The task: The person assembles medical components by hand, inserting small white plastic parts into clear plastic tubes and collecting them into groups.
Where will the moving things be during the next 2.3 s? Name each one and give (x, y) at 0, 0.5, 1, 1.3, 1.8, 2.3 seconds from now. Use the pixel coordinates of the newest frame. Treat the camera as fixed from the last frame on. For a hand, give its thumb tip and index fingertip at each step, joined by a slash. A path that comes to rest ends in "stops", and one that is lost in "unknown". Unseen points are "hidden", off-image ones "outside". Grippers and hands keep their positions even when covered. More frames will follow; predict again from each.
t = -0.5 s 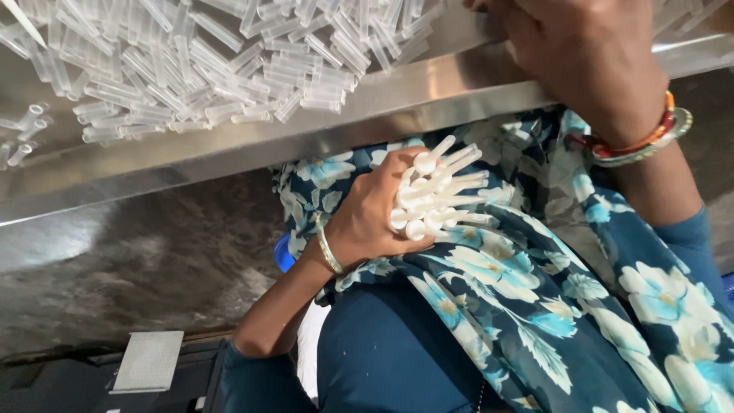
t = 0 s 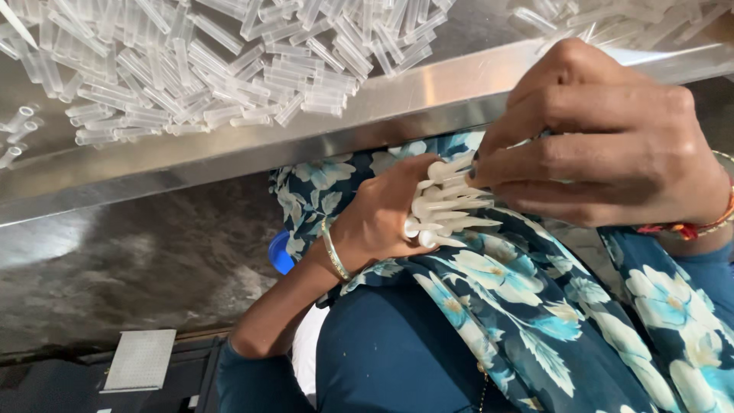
bundle of white plastic parts with clear tubes: (445, 204) (456, 209) (436, 189) (431, 192) (442, 201) (429, 190)
white plastic part in clear tube: (454, 168) (461, 175) (448, 120) (428, 81) (452, 22) (452, 22)
white plastic part in clear tube: hidden hidden hidden hidden (451, 171) (494, 62)
left hand: (443, 240)/(441, 161) (447, 220)/(444, 125) (438, 233)/(408, 113) (435, 231)/(422, 124) (448, 236)/(437, 130) (434, 230)/(428, 141)
right hand: (505, 196)/(487, 168) (494, 204)/(499, 179) (471, 82)/(462, 64) (475, 47)/(462, 31) (489, 191)/(470, 163) (493, 72)/(482, 60)

